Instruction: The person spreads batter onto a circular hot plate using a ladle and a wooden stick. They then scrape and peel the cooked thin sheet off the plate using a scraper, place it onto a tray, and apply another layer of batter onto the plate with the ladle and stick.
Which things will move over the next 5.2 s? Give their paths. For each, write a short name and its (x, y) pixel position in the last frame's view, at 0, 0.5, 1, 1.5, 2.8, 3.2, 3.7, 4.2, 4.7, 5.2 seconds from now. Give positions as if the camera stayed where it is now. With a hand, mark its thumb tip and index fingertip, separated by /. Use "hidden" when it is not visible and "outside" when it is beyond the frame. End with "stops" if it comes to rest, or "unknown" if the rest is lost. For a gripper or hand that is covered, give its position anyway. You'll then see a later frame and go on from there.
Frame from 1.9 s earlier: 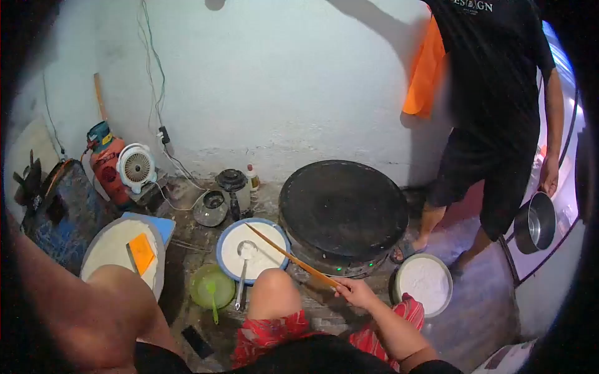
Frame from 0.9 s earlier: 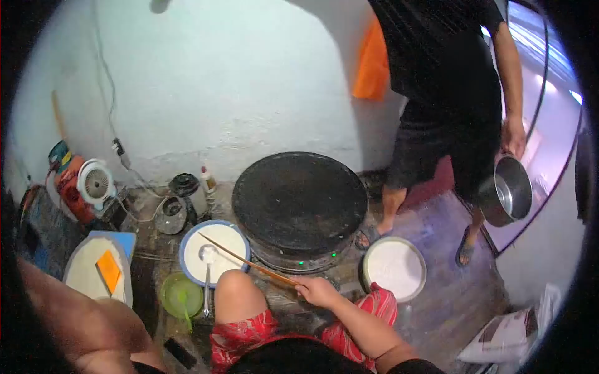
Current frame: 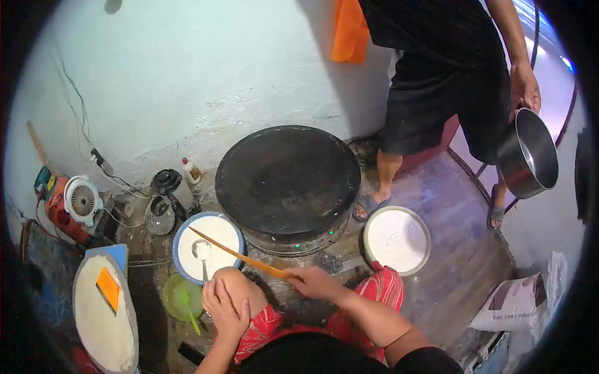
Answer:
right hand: (291, 280)/(284, 269) (288, 285)/(282, 274) stops

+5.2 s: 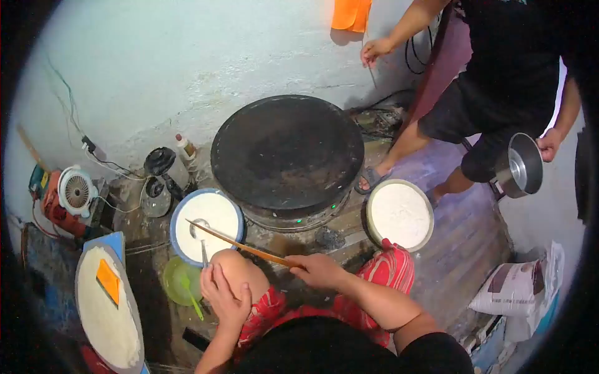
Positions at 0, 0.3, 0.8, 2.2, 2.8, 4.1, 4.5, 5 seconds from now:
long wooden spreading stick: (242, 246) (242, 246) (240, 246) (250, 221) (250, 218) (251, 220) (247, 212) (244, 202)
metal ladle: (203, 246) (203, 246) (203, 251) (198, 249) (204, 232) (197, 259) (222, 260) (182, 251)
left hand: (244, 286)/(217, 267) (240, 285)/(215, 266) (212, 276)/(200, 265) (191, 263)/(191, 256) (196, 243)/(198, 244) (188, 270)/(187, 266) (203, 258)/(209, 257) (158, 254)/(168, 250)
right hand: (291, 269)/(285, 258) (293, 271)/(287, 258) (293, 272)/(287, 258) (302, 252)/(295, 240) (299, 252)/(295, 241) (301, 253)/(297, 242) (297, 246)/(292, 237) (303, 237)/(299, 231)

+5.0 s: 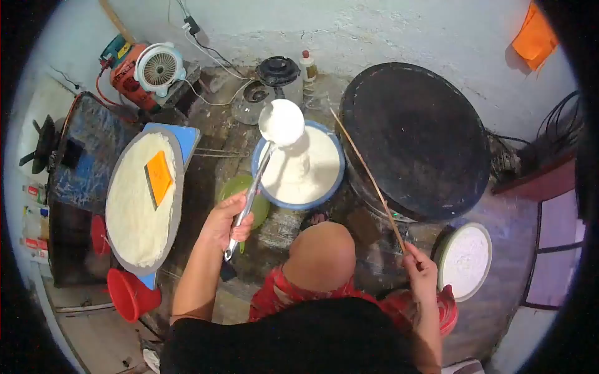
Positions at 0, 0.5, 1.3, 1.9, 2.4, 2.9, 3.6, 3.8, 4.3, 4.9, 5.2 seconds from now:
long wooden spreading stick: (372, 180) (408, 180) (396, 130) (401, 139) (386, 121) (405, 114) (408, 105) (420, 98) (405, 103) (439, 101) (452, 107)
metal ladle: (259, 175) (302, 127) (356, 119) (366, 86) (354, 85) (302, 168) (300, 174) stops
left hand: (245, 197)/(258, 194) (290, 148)/(301, 140) (361, 135)/(359, 125) (362, 92)/(370, 92) (343, 95)/(362, 87) (293, 186)/(304, 177) (294, 191)/(301, 183) stops
right hand: (409, 256)/(408, 246) (429, 253)/(431, 247) (421, 181)/(421, 162) (433, 197)/(431, 173) (418, 168)/(417, 147) (421, 155)/(420, 140) (419, 141)/(420, 127) (433, 143)/(434, 129) (423, 139)/(426, 124) (439, 135)/(445, 122) (450, 145)/(458, 130)

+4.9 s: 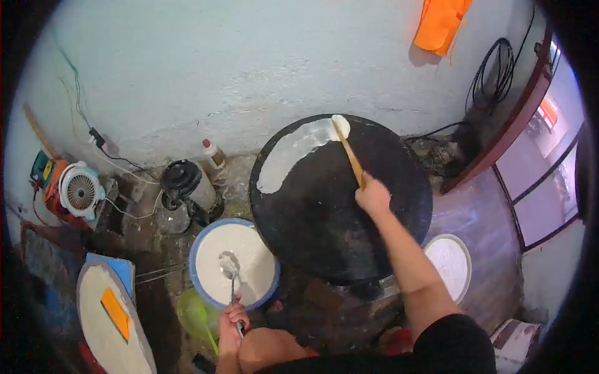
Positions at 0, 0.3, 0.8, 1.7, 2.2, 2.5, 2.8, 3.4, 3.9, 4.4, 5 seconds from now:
long wooden spreading stick: (350, 154) (366, 153) (338, 167) (398, 151) (404, 160) (404, 167) (405, 169) (354, 186) (349, 183) (325, 216) (328, 224)
metal ladle: (232, 288) (234, 287) (232, 287) (225, 292) (218, 302) (228, 302) (221, 303) (223, 301) (223, 304) (222, 305) (218, 309)
left hand: (233, 304)/(237, 296) (233, 303)/(238, 295) (231, 302)/(237, 293) (224, 306)/(229, 296) (218, 322)/(221, 307) (226, 321)/(233, 307) (221, 317)/(229, 308) (222, 316)/(230, 308) (220, 317)/(229, 308) (218, 318)/(228, 310) (216, 320)/(225, 313)
right hand: (361, 191)/(364, 173) (377, 196)/(380, 175) (362, 211)/(367, 186) (414, 198)/(412, 188) (413, 183)/(409, 176) (411, 190)/(408, 184) (411, 200)/(410, 192) (388, 211)/(384, 202) (372, 218)/(368, 208) (357, 236)/(353, 227) (362, 259)/(360, 250)

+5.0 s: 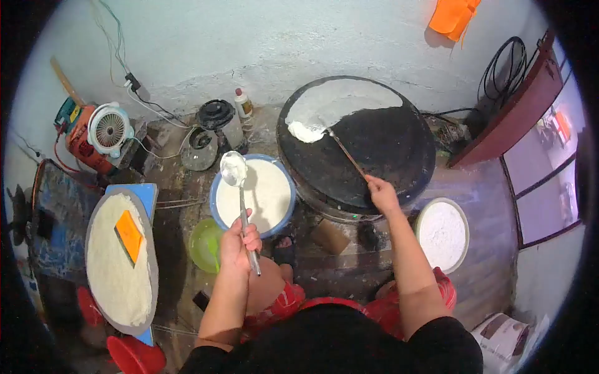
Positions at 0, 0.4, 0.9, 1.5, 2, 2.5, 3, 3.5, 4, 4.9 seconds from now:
long wooden spreading stick: (344, 151) (335, 188) (296, 159) (301, 199) (315, 199) (358, 211) (349, 211) (387, 221) (422, 199) (429, 142)
metal ladle: (242, 208) (236, 208) (231, 210) (224, 213) (226, 215) (233, 213) (244, 210) (253, 206) (263, 203) (278, 191)
left hand: (238, 219)/(248, 211) (231, 221)/(241, 213) (225, 223)/(236, 214) (220, 225)/(230, 217) (221, 224)/(230, 217) (228, 223)/(239, 216) (238, 221)/(250, 213) (248, 217)/(260, 211) (256, 211)/(269, 205) (270, 201)/(281, 194)
right hand: (371, 184)/(369, 178) (353, 239)/(357, 220) (294, 197)/(304, 170) (294, 228)/(310, 202) (308, 233)/(323, 205) (345, 245)/(359, 217) (366, 242)/(367, 225) (406, 247)/(406, 230) (437, 229)/(435, 215) (449, 169)/(445, 159)

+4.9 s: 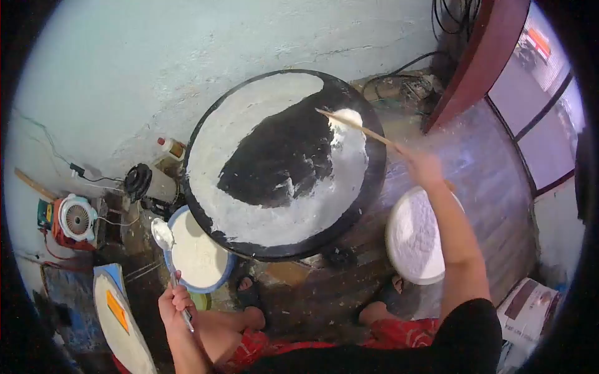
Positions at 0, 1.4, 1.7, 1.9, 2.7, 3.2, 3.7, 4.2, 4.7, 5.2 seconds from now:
long wooden spreading stick: (365, 131) (346, 125) (329, 130) (339, 141) (303, 147) (267, 174) (249, 219) (245, 224) (303, 176) (340, 167)
metal ladle: (172, 270) (169, 268) (165, 275) (162, 278) (159, 283) stops
left hand: (169, 282)/(175, 273) (166, 286)/(173, 275) (163, 289)/(170, 280) (160, 292)/(167, 283) (159, 294)/(164, 287) stops
right hand: (406, 162)/(396, 148) (365, 142)/(360, 137) (346, 147)/(343, 141) (357, 162)/(356, 154) (320, 180)/(317, 172) (292, 193)/(289, 184) (279, 241)/(262, 221) (285, 249)/(273, 232) (323, 218)/(321, 198) (352, 209)/(354, 193)

